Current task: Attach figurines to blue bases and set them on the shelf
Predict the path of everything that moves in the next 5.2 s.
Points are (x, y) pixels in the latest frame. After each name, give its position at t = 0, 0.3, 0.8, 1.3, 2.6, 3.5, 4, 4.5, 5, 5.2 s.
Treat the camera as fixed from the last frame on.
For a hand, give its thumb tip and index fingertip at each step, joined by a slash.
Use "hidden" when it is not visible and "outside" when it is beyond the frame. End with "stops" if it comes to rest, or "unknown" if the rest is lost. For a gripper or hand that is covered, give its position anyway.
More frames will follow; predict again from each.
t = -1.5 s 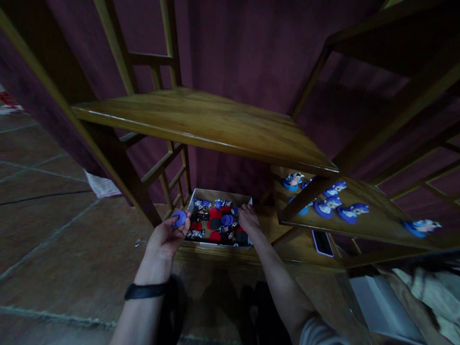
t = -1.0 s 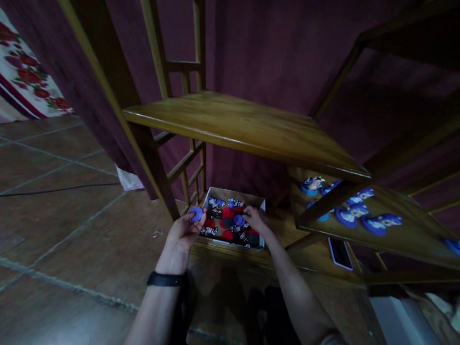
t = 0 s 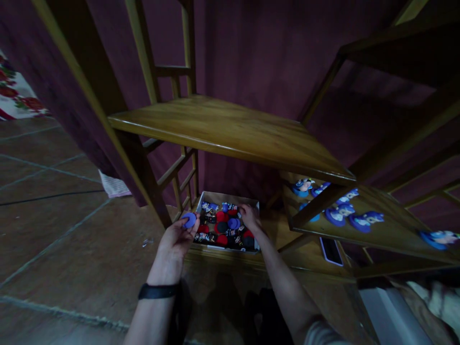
round purple-blue base: (188, 220) (189, 220) (201, 223) (221, 226) (223, 225) (221, 232) (223, 228) (224, 230) (226, 230) (226, 233)
purple and white figurine: (229, 207) (230, 210) (232, 218) (235, 221) (233, 220) (229, 227) (230, 223) (224, 220) stops
left hand: (190, 220)/(188, 213) (189, 221)/(187, 214) (201, 222)/(200, 217) (216, 224)/(218, 221) (223, 224)/(222, 225) (221, 227)/(220, 231) (223, 224)/(222, 228) (221, 225)/(219, 222) (223, 227)/(221, 224) (223, 230)/(221, 226)
right hand: (242, 209)/(236, 206) (225, 212)/(219, 213) (233, 217)/(232, 210) (238, 221)/(237, 214) (231, 224)/(230, 217) (228, 231)/(225, 224) (228, 229)/(226, 221) (227, 224)/(226, 223) (229, 224)/(228, 225) (229, 225)/(229, 227)

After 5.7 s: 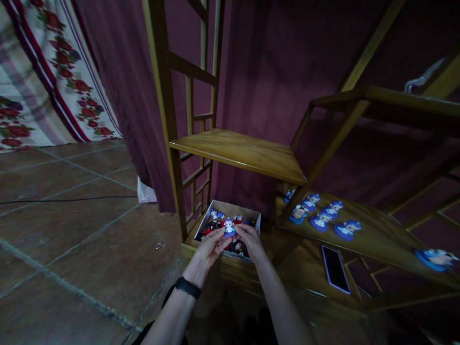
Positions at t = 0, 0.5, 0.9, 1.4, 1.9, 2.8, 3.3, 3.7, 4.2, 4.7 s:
round purple-blue base: (229, 234) (265, 322) outside hidden hidden (411, 334) (394, 322) (406, 315) (414, 322) (449, 329)
purple and white figurine: (229, 225) (264, 295) outside hidden hidden (430, 331) (415, 319) (399, 287) (425, 308) outside
left hand: (226, 232)/(226, 230) (253, 304)/(251, 292) outside unknown
right hand: (237, 228)/(232, 230) (287, 323)/(276, 310) outside unknown

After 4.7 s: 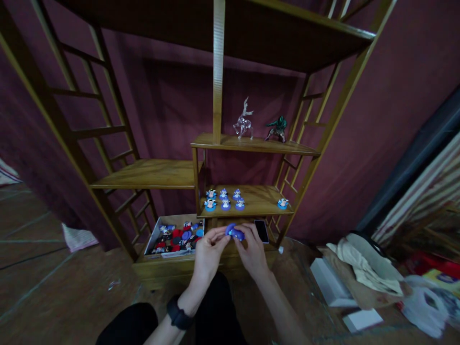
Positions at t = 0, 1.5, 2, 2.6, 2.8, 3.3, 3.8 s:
round purple-blue base: (230, 230) (222, 239) (225, 238) (228, 237) (231, 226) (236, 228) (235, 237)
purple and white figurine: (238, 235) (220, 229) (224, 228) (228, 231) (230, 236) (237, 241) (239, 234)
left hand: (231, 237)/(230, 229) (218, 237)/(216, 233) (221, 237)/(220, 233) (225, 235)/(223, 231) (227, 235)/(226, 230) (232, 238)/(234, 237) (235, 236)/(234, 232)
right hand: (238, 239)/(234, 229) (229, 232)/(225, 230) (232, 231)/(228, 232) (233, 234)/(233, 232) (238, 235)/(236, 233) (246, 238)/(242, 236) (238, 242)/(239, 231)

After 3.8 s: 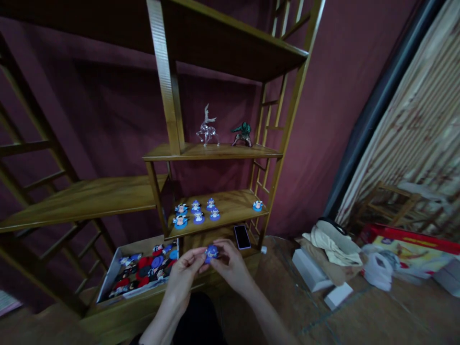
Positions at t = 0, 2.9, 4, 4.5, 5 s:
round purple-blue base: (209, 256) (232, 213) (211, 244) (211, 247) (208, 249)
purple and white figurine: (213, 251) (234, 207) (220, 251) (220, 255) (206, 240)
left hand: (208, 255)/(208, 251) (182, 282)/(181, 273) (214, 254)/(209, 241) (213, 255)/(211, 244) (204, 249)/(203, 244)
right hand: (213, 261)/(213, 248) (230, 217)/(233, 206) (223, 255)/(213, 247) (223, 257)/(213, 249) (215, 245)/(212, 239)

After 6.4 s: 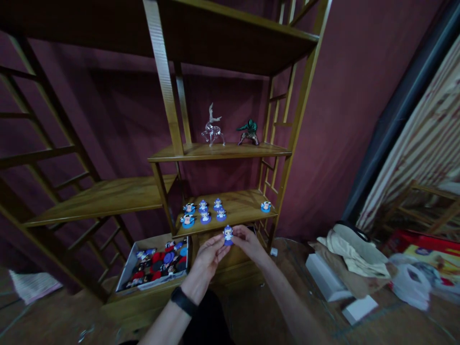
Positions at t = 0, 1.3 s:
round purple-blue base: (228, 241) (241, 208)
purple and white figurine: (228, 233) (242, 202)
left hand: (226, 240)/(225, 235) (215, 256)/(214, 249)
right hand: (231, 238)/(231, 234) (240, 206)/(240, 204)

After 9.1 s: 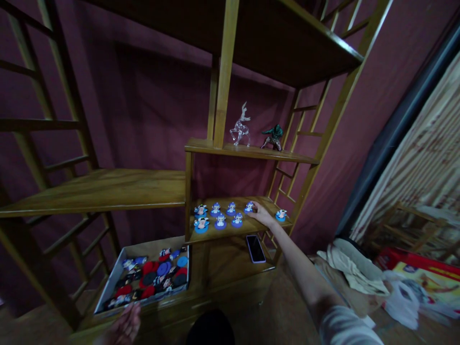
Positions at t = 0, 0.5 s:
left hand: (133, 319)/(132, 302) (136, 295)/(137, 282)

